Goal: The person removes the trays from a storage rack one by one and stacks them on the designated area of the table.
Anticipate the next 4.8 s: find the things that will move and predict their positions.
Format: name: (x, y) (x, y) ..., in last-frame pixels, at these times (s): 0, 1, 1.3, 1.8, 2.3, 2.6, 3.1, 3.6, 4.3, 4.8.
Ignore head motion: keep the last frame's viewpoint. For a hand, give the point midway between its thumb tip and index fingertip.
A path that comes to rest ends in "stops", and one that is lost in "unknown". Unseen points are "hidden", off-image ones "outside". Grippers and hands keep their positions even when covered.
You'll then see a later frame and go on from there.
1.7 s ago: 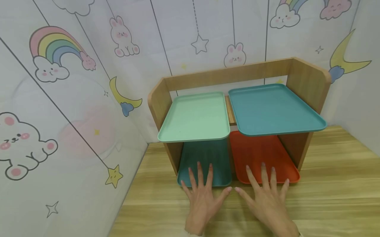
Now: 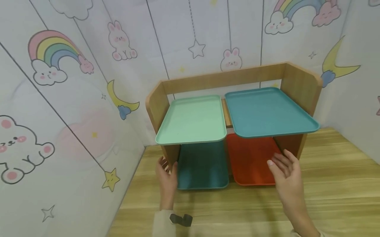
teal blue tray: (267, 111) (267, 111) (267, 111) (267, 112) (267, 112) (268, 112) (270, 114) (271, 114) (275, 113) (273, 117)
left hand: (166, 159) (164, 148) stops
right hand: (272, 154) (306, 132) (307, 127) (301, 122) (299, 122) (300, 123) (304, 125) (306, 127) (315, 127) (318, 132)

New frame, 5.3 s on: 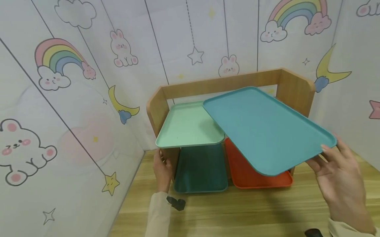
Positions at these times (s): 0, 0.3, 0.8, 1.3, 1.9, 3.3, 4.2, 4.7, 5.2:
teal blue tray: (263, 126) (259, 135) hidden hidden (242, 200) (245, 219) (243, 225) stops

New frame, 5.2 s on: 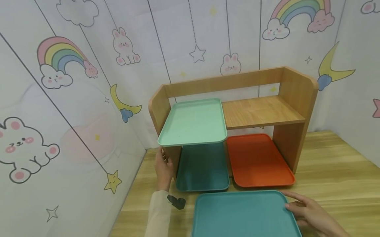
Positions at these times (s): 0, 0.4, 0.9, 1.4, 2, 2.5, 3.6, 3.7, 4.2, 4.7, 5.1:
right hand: (275, 196) (278, 202) (277, 202) (278, 203) (275, 202) (275, 189) (246, 140) (243, 138) (226, 134) (217, 132) (217, 131)

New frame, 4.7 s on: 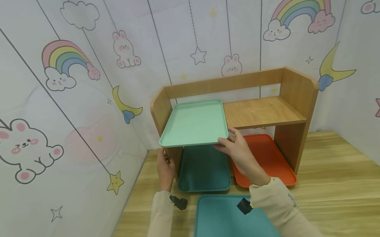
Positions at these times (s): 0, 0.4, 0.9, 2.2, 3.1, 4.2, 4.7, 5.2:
mint green tray: (196, 122) (196, 122) (196, 123) (207, 128) (216, 140) (225, 172) (229, 178) (234, 185)
right hand: (218, 132) (219, 132) (219, 133) (246, 137) (265, 146) (281, 160) (284, 163) (287, 166)

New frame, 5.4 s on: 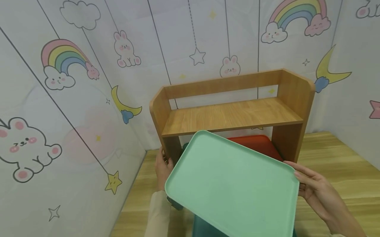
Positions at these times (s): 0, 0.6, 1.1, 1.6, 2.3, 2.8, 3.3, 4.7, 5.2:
mint green tray: (233, 187) (242, 196) (246, 204) (247, 212) (247, 220) (247, 222) hidden (242, 225) (242, 225)
right hand: (285, 167) (288, 171) (286, 175) (283, 180) (275, 184) (274, 186) unknown

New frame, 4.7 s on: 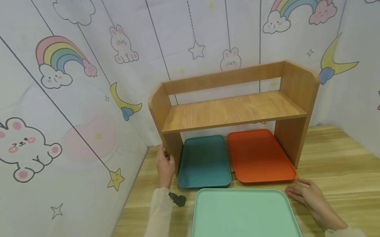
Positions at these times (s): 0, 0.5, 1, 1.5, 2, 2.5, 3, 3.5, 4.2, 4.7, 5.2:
orange-red tray: (259, 155) (259, 155) (260, 155) (260, 157) (261, 158) (260, 156) (260, 155) (258, 157) (256, 159) (252, 165) (247, 171)
right hand: (290, 182) (289, 175) stops

